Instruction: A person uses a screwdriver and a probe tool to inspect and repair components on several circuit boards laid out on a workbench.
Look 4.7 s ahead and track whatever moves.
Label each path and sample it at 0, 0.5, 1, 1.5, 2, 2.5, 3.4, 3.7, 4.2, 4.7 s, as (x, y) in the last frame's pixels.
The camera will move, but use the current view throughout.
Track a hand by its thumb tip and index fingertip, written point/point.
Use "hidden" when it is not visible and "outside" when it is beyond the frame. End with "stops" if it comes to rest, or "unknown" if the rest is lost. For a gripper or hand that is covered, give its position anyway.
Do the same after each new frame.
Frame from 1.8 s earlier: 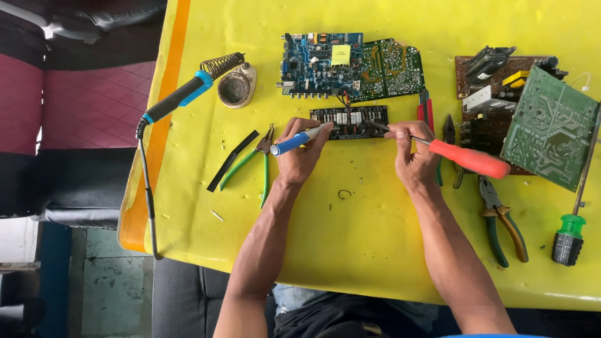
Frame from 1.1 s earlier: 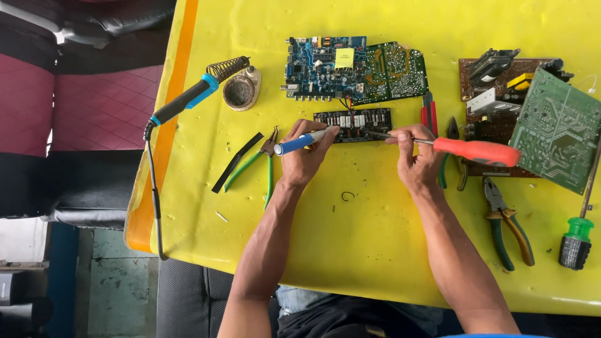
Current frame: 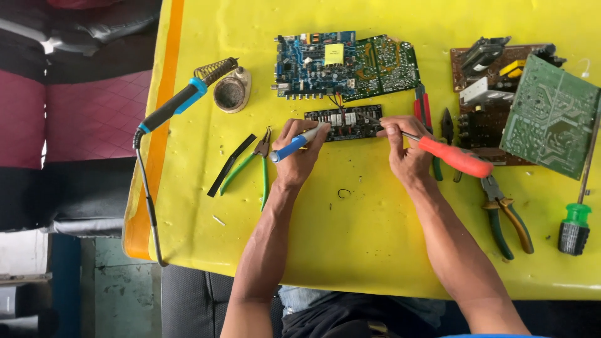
red-handled screwdriver: (438, 149) (451, 140) (450, 139) (440, 136) (442, 137) (449, 132) (451, 130) (448, 135) (448, 137) (456, 139)
blue and white probe pen: (299, 143) (290, 142) (288, 144) (286, 137) (283, 133) (287, 136) (283, 137) (289, 133) stops
left hand: (327, 128)/(316, 126) (325, 126)/(315, 125) (322, 121)/(312, 121) (323, 118)/(313, 117) (321, 116)/(311, 116) (327, 116)/(314, 116) (319, 114)/(307, 113) (324, 114)/(312, 114) (321, 119)/(309, 120) (322, 119)/(310, 120)
right hand: (389, 125)/(381, 126) (402, 122)/(391, 124) (410, 116)/(402, 118) (398, 117)/(394, 121) (403, 117)/(398, 121) (406, 117)/(403, 124) (409, 115)/(405, 122) (402, 119)/(397, 126) (398, 119)/(389, 122) (406, 122)/(394, 125)

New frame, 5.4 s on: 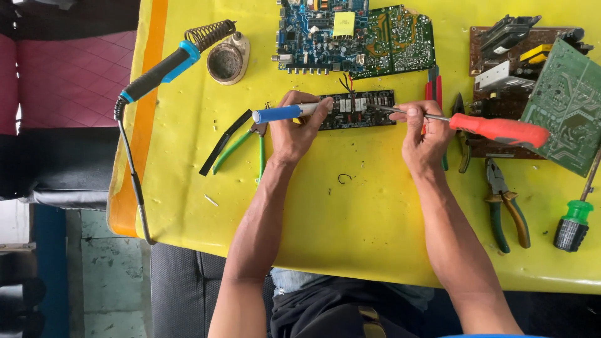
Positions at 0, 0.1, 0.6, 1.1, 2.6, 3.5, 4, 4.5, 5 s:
red-handled screwdriver: (470, 124) (465, 130) (452, 132) (454, 134) (461, 131) (462, 130) (465, 129) (470, 130) (464, 126)
blue and white probe pen: (291, 112) (293, 115) (295, 115) (302, 119) (305, 125) (307, 126) (300, 122) (294, 116) (301, 122)
left hand: (331, 102)/(318, 101) (332, 105)/(321, 103) (333, 106)/(321, 103) (340, 108)/(329, 104) (341, 109)/(330, 104) (342, 109)/(332, 106) (335, 105)/(322, 104) (333, 104)/(319, 103) (336, 106)/(325, 105)
right hand: (411, 109)/(399, 112) (414, 106)/(401, 108) (398, 112)/(387, 115) (403, 112)/(392, 115) (408, 110)/(395, 113) (406, 110)/(394, 111) (411, 109)/(399, 111) (418, 104)/(405, 106) (410, 105)/(398, 106)

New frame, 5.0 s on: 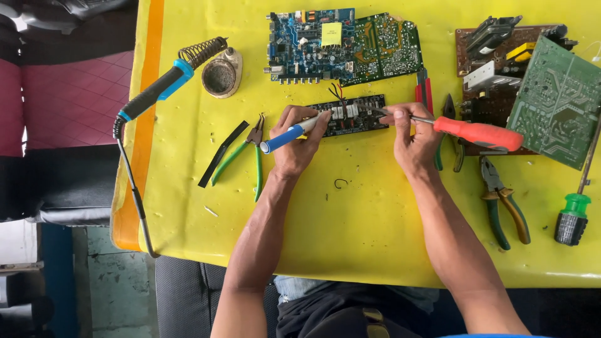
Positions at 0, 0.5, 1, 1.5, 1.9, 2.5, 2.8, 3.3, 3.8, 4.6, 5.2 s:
red-handled screwdriver: (453, 127) (455, 125) (458, 125) (459, 127) (456, 125) (463, 123) (465, 123) (474, 116) (459, 121) (469, 117) (471, 120)
blue and white probe pen: (294, 131) (294, 130) (292, 131) (296, 131) (295, 132) (291, 130) (288, 129) (279, 122) (284, 122) (277, 122) (275, 125)
right hand: (399, 109)/(388, 111) (401, 110)/(391, 112) (405, 107)/(394, 110) (406, 111)/(393, 115) (402, 110)/(391, 113) (409, 108)/(394, 112) (413, 108)/(400, 112) (426, 98)/(413, 103) (408, 104)/(400, 112) (417, 104)/(406, 111) (418, 104)/(408, 112)

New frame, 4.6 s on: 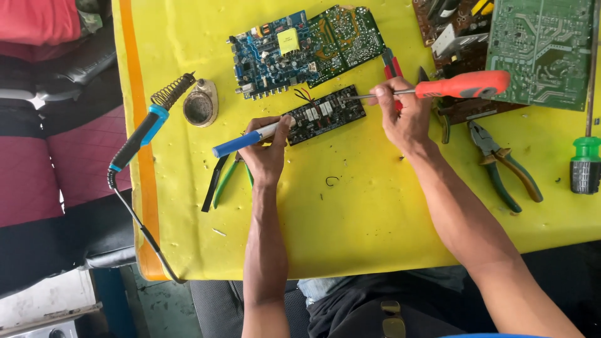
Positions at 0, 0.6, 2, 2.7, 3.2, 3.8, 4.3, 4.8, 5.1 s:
red-handled screwdriver: (436, 88) (438, 91) (433, 92) (426, 93) stops
blue and white probe pen: (251, 139) (251, 142) (257, 141) (260, 140) (265, 145) (255, 145) stops
left hand: (288, 118)/(279, 119) (286, 118)/(277, 119) (292, 118)/(281, 118) (300, 125)/(288, 123) (302, 128)/(290, 124) (292, 131)/(283, 126) (293, 136)/(286, 129) (297, 138)/(288, 132) (301, 137)/(291, 131)
right hand: (380, 88)/(374, 97) (382, 88)/(375, 98) (378, 89)/(370, 98) (371, 95)/(367, 104) (370, 97)/(367, 107) (372, 96)/(368, 105) (368, 98)/(366, 106) (370, 97)/(369, 107) (373, 98)/(373, 108)

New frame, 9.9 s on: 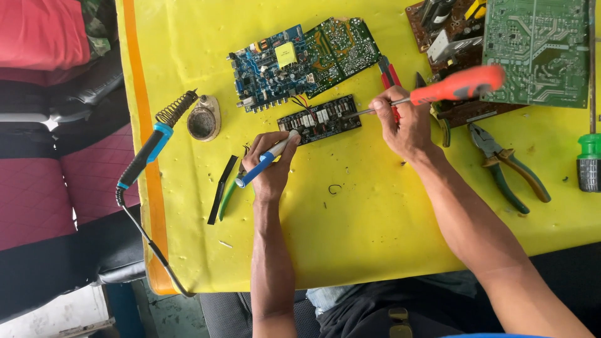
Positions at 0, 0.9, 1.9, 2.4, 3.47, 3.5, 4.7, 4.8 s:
red-handled screwdriver: (429, 93) (435, 89) (434, 95) (432, 95) (416, 110) (414, 111) stops
right hand: (376, 100)/(375, 109) (380, 94)/(378, 103) (379, 94)/(376, 103) (378, 98)/(372, 108) (362, 113)/(361, 120) (361, 113)/(360, 119) (363, 115)/(363, 124) (362, 117)/(362, 126)

